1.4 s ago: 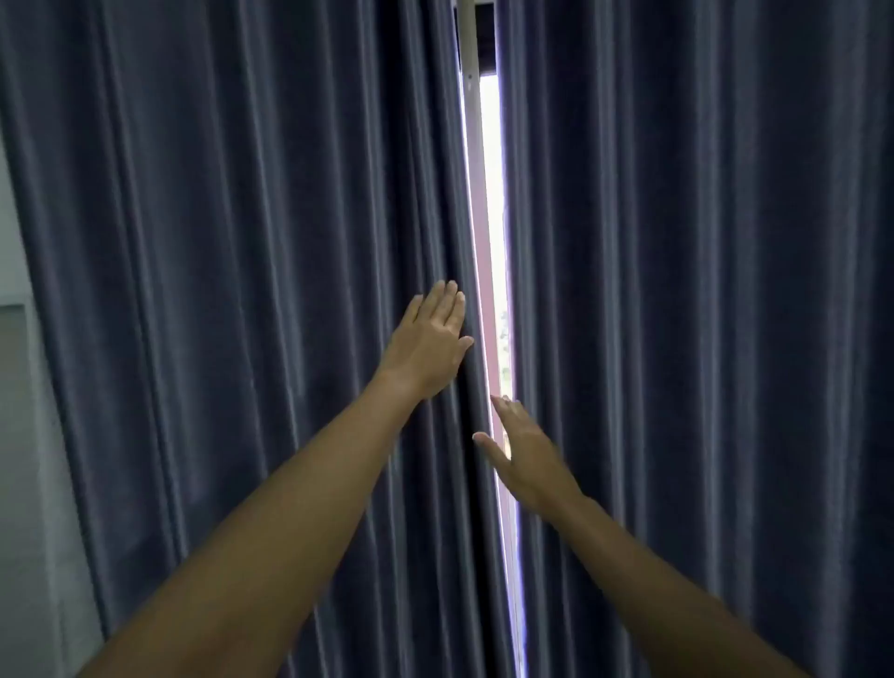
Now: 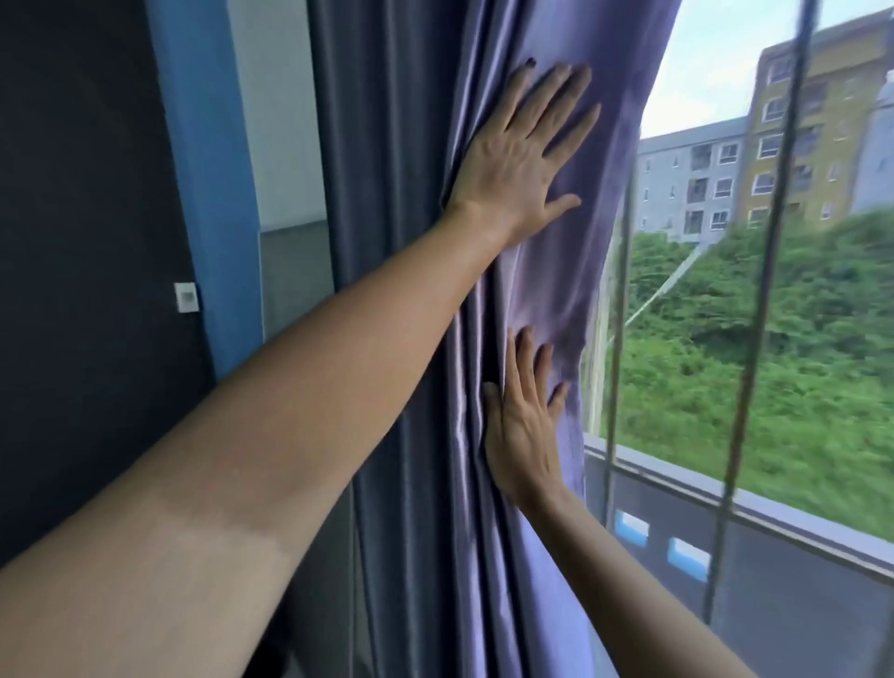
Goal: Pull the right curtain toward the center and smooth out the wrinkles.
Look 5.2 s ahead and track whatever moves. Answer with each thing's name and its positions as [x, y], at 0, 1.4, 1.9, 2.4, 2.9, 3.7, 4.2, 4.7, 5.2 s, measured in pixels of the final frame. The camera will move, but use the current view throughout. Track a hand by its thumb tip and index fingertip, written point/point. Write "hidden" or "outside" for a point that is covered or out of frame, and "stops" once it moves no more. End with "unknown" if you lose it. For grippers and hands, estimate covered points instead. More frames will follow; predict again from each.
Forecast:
purple satin curtain: [482, 322] [307, 299] [331, 316] [369, 317] hidden hidden hidden hidden hidden
left hand: [585, 194]/[600, 91] [350, 231]/[343, 183] [372, 241]/[379, 215] [536, 212]/[537, 183] outside unknown
right hand: [494, 383]/[520, 333] [322, 338]/[330, 309] [348, 365]/[360, 334] [534, 393]/[553, 353] outside unknown

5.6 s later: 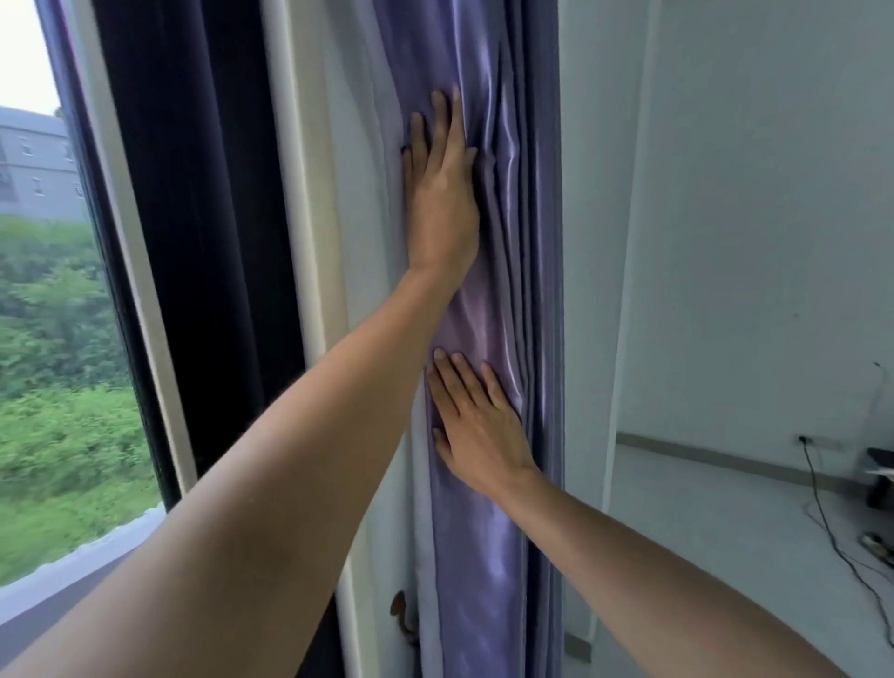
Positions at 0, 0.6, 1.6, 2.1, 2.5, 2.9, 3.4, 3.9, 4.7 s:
purple satin curtain: [486, 328] [469, 362] outside outside outside outside [404, 654] [443, 654] outside
left hand: [461, 152]/[442, 100] [457, 284]/[430, 226] outside outside outside outside outside outside outside
right hand: [439, 426]/[440, 364] [430, 475]/[429, 411] outside outside outside outside/[404, 654] outside outside outside/[369, 552]

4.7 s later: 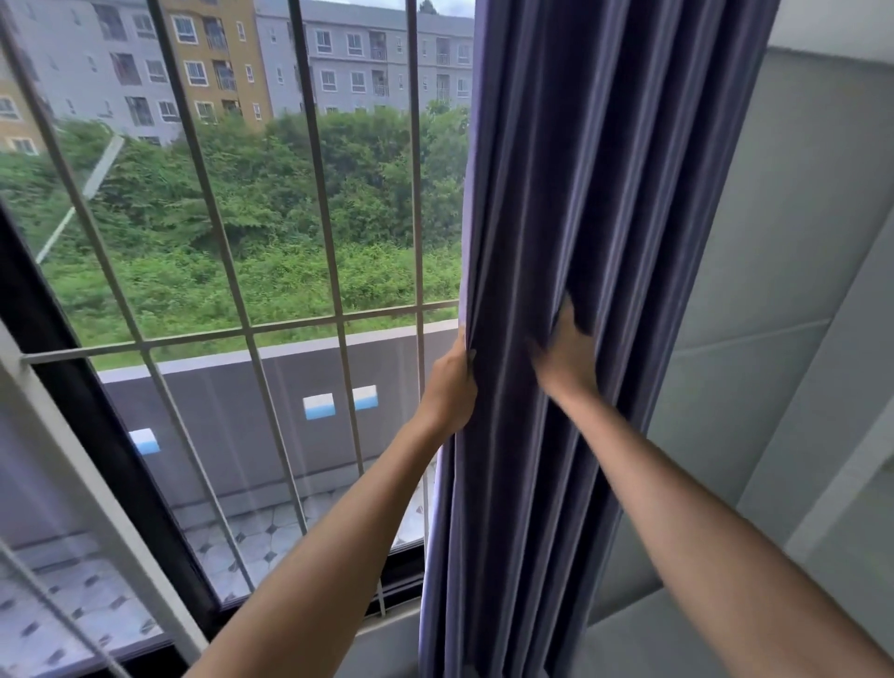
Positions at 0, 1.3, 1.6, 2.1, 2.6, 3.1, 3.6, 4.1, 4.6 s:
purple satin curtain: [573, 308] [568, 312] [563, 303] [568, 319] [568, 312] [565, 287] [571, 289] [556, 297] [558, 303]
left hand: [460, 355]/[475, 327] [482, 371]/[481, 326] [478, 374]/[478, 324] [483, 377]/[483, 321] [528, 362]/[499, 329] [470, 391]/[480, 329] [489, 381]/[494, 324] [505, 366]/[492, 327] [487, 391]/[490, 328]
right hand: [532, 335]/[566, 287] [486, 451]/[481, 450] [580, 369]/[593, 325] [537, 442]/[531, 422] [497, 451]/[489, 445] [590, 351]/[629, 307] [559, 393]/[556, 393] [506, 446]/[496, 443] [496, 465]/[503, 418]

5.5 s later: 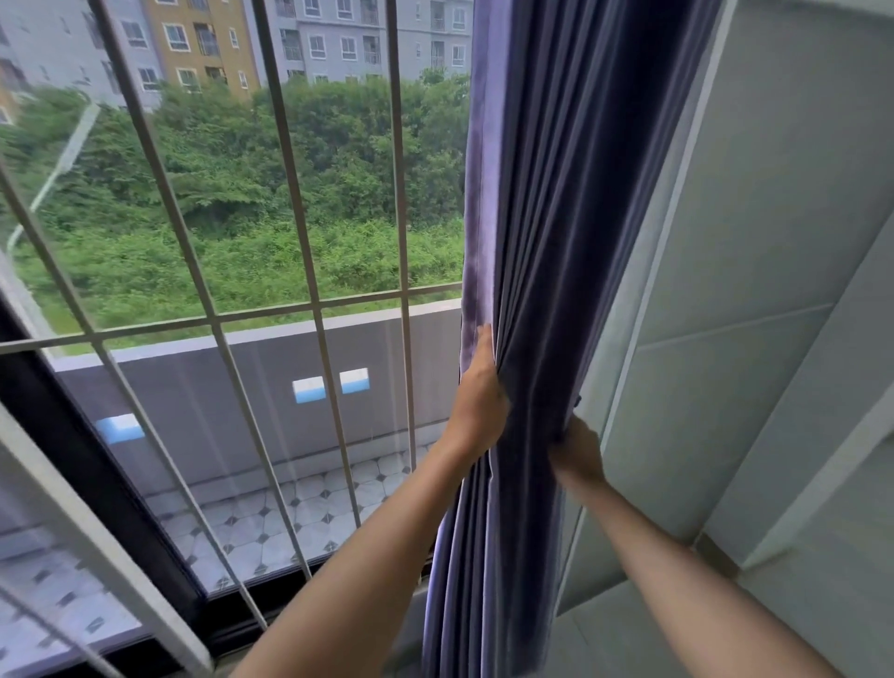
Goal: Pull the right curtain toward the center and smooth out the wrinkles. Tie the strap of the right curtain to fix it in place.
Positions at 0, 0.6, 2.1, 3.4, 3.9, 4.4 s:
purple satin curtain: [535, 308] [521, 304] [533, 312] [556, 337] [567, 329] [561, 334]
left hand: [491, 373]/[496, 319] [525, 362]/[504, 325] [522, 405]/[520, 369] [578, 430]/[558, 407] [568, 413]/[559, 417] [570, 430]/[553, 420]
right hand: [545, 430]/[545, 431] [524, 504]/[516, 494] [527, 473]/[526, 470] [546, 478]/[542, 483] [551, 455]/[600, 416] [546, 447]/[554, 435]

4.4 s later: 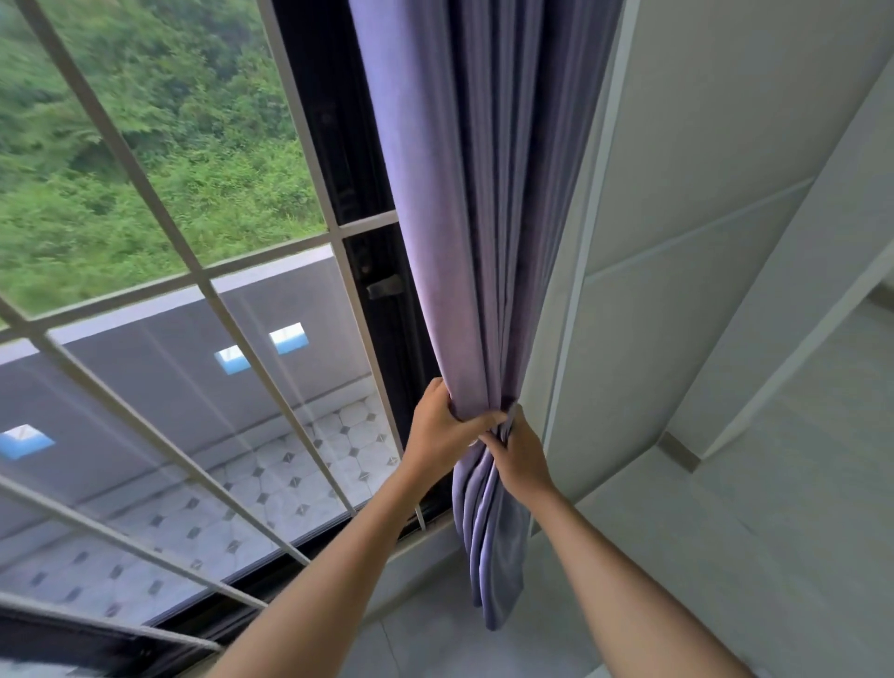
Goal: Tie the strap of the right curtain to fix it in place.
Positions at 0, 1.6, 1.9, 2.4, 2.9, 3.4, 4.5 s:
purple satin curtain: [482, 280] [487, 278] [479, 278] [463, 284] [459, 279] [464, 281] [470, 266]
purple fabric tieback strap: [506, 410] [506, 410] [506, 410] [506, 410] [506, 410] [520, 429] [496, 442]
left hand: [501, 416]/[479, 404] [508, 385]/[497, 380] [503, 377]/[493, 372] [493, 379]/[484, 380] [487, 380]/[481, 382] [490, 376]/[486, 380] [488, 397]/[475, 406]
right hand: [480, 427]/[491, 406] [488, 419]/[491, 410] [489, 432]/[494, 424] [485, 425]/[492, 410] [519, 419]/[535, 387] [513, 434]/[525, 446] [473, 455]/[454, 451]

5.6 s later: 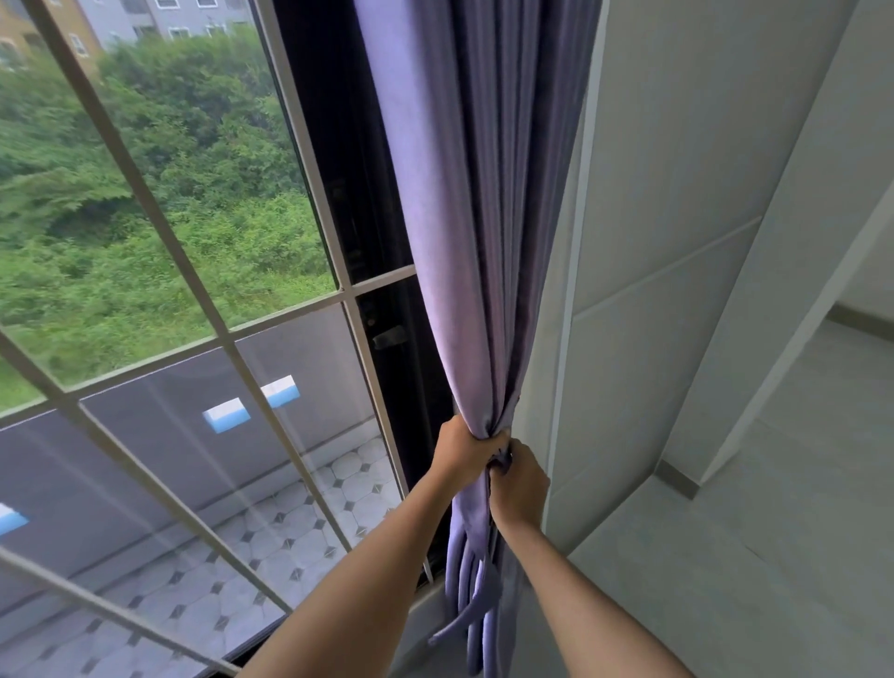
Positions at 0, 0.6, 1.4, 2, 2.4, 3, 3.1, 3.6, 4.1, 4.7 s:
purple satin curtain: [482, 308] [495, 311] [510, 320] [508, 319] [490, 319] [488, 326] [495, 329] [492, 331] [496, 332] [487, 338]
purple fabric tieback strap: [476, 538] [451, 545] [442, 441] [478, 421] [525, 432] [540, 451] [547, 454] [566, 471] [601, 482] [528, 550]
left hand: [504, 432]/[494, 432] [526, 434]/[508, 411] [480, 467]/[480, 406] [549, 464]/[527, 439] [519, 455]/[525, 425] [513, 454]/[508, 435] [518, 458]/[514, 441] [512, 470]/[500, 445] [509, 464]/[498, 459] [504, 467]/[479, 469]
right hand: [501, 457]/[498, 460] [487, 449]/[498, 448] [494, 447]/[512, 455] [506, 481]/[509, 464] [536, 460]/[538, 431] [534, 442]/[524, 437] [544, 444]/[532, 435] [552, 485]/[548, 472] [622, 497]/[610, 478] [508, 507]/[521, 526]

